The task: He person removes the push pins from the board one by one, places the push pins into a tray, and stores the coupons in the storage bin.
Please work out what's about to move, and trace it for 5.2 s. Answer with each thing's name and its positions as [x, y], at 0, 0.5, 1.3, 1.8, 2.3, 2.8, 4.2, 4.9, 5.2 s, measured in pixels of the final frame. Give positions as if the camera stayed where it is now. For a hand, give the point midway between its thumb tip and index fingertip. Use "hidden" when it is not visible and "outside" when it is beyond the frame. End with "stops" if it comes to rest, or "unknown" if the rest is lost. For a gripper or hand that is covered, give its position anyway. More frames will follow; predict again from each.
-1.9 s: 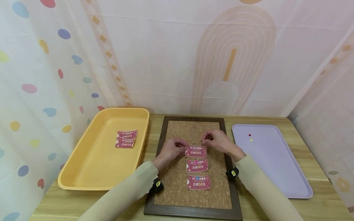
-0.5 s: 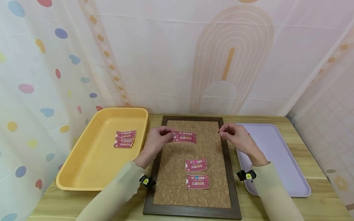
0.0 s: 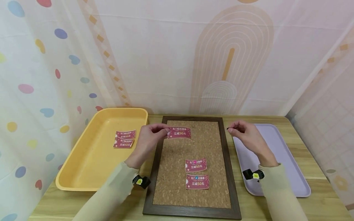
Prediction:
pink coupon: [179, 133] [171, 130] [152, 130] [141, 134] [133, 139] [125, 143] [122, 153] stops
black push pin: [227, 129] [236, 128] [246, 132] [251, 134] [255, 136] [256, 138] [254, 145] stops
left hand: [161, 128] [152, 126] [135, 126] [124, 130] [117, 134] [111, 138] [107, 147] [113, 131] [125, 131]
right hand: [220, 130] [229, 129] [238, 134] [244, 136] [246, 137] [247, 138] [246, 145] [245, 142] [242, 137]

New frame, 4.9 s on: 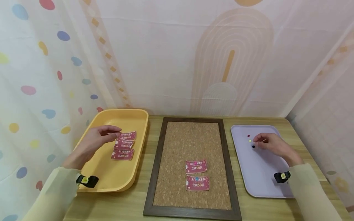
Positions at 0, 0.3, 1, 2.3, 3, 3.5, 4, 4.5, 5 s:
left hand: [113, 132] [126, 132] [155, 141] [176, 155] [178, 156] [179, 159] [178, 161] stops
right hand: [245, 143] [242, 138] [228, 137] [197, 153] [190, 158] [187, 160] [188, 162] stops

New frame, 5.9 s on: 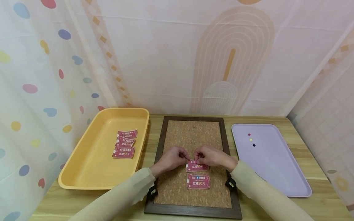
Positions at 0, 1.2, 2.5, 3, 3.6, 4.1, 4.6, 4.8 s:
pink coupon: [197, 165] [196, 163] [185, 154] [175, 150] [161, 144] [150, 144] [140, 150] [136, 151]
pink push pin: [197, 161] [199, 155] [222, 141] [232, 139] [246, 140] [254, 142] [257, 144] [258, 145]
left hand: [181, 160] [180, 158] [170, 147] [159, 143] [144, 138] [133, 139] [125, 143] [122, 144]
right hand: [189, 161] [191, 154] [214, 141] [225, 140] [238, 141] [246, 142] [249, 144] [250, 145]

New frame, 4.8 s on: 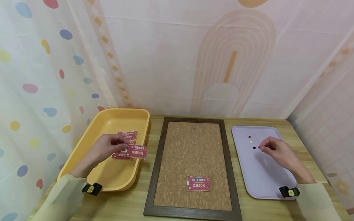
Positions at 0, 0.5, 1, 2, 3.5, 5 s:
pink coupon: [136, 152] [126, 153] [121, 156] stops
left hand: [122, 145] [114, 146] [108, 149] [105, 143] [157, 148] [180, 171]
right hand: [250, 147] [252, 149] [252, 153] [252, 153] [225, 152] [196, 168]

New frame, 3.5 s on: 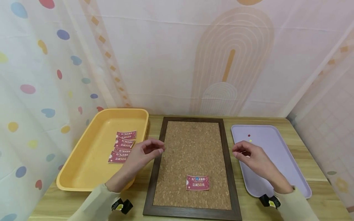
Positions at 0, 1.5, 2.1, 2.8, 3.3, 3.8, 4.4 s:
left hand: [156, 148] [179, 170] [180, 173] [180, 176] stops
right hand: [224, 151] [196, 168] [190, 174] [189, 178] stops

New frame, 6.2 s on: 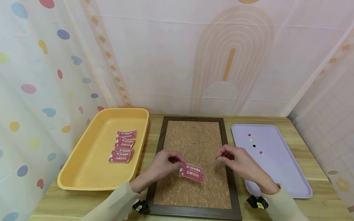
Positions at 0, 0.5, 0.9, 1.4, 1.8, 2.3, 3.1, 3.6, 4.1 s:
pink coupon: [191, 173] [183, 166] [174, 162] [165, 156] [154, 154] [142, 154] [127, 158] [122, 160] [121, 164]
blue push pin: [216, 158] [227, 155] [234, 153] [241, 152] [247, 152] [252, 153] [253, 155] [253, 159] [253, 161]
left hand: [175, 164] [168, 157] [159, 154] [149, 149] [139, 147] [127, 147] [114, 151] [109, 153] [107, 156]
right hand: [209, 157] [220, 154] [225, 152] [233, 151] [239, 151] [243, 151] [245, 155] [246, 158] [245, 160]

